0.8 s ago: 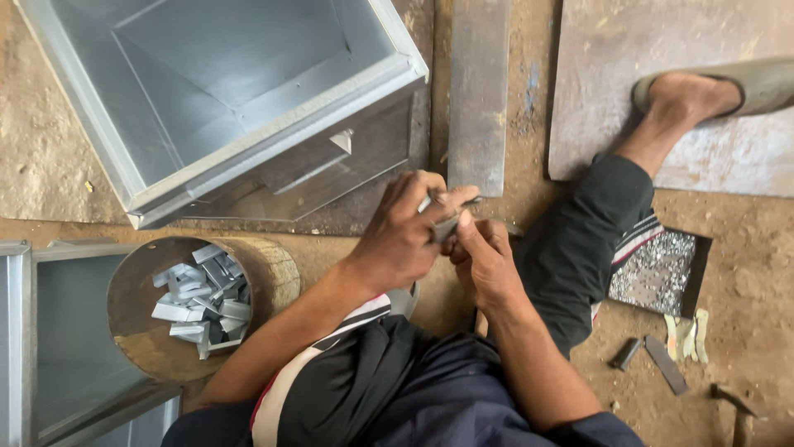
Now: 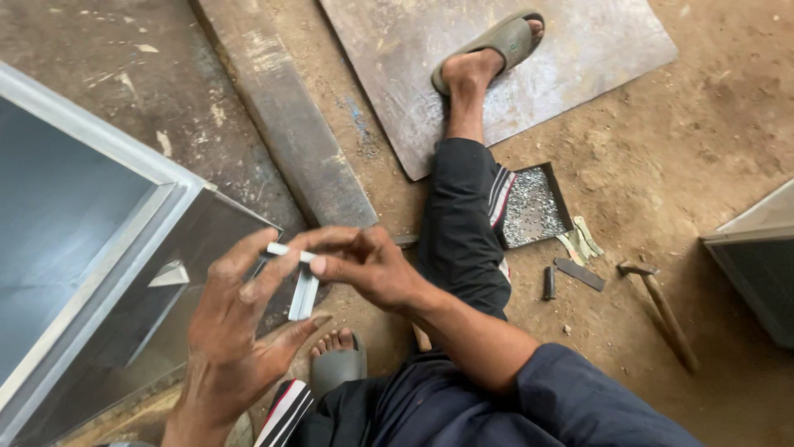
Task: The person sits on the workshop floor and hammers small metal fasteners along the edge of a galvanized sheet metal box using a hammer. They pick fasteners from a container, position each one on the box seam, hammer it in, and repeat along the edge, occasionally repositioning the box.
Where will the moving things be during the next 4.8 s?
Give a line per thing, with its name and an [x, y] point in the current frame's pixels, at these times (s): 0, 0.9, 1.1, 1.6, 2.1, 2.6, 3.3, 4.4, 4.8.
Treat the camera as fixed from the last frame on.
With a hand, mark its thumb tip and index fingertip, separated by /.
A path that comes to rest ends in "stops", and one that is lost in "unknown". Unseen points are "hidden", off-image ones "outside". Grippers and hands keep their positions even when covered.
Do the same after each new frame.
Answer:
small metal corner bracket: [299, 273] [224, 191] [230, 199] [232, 203] [216, 202] [220, 193] [209, 187] [182, 171] [170, 168]
wooden-handled hammer with long steel head: [417, 317] [417, 317] [417, 317] [417, 317] [417, 317] [417, 277] [329, 231] [286, 214] [269, 214]
left hand: [325, 326]/[290, 249] [251, 254]/[222, 128] [243, 239]/[239, 142] [240, 234]/[232, 146] [217, 231]/[217, 143] [216, 229]/[209, 133] [210, 209]/[187, 109] [193, 198]/[183, 122] [178, 190]/[160, 113]
right hand: [318, 266]/[297, 248] [242, 186]/[235, 162] [250, 188]/[243, 172] [254, 202]/[244, 183] [363, 243]/[365, 224] [408, 278]/[405, 278] [322, 249]/[301, 267] [314, 221]/[302, 255] [303, 218]/[291, 247]

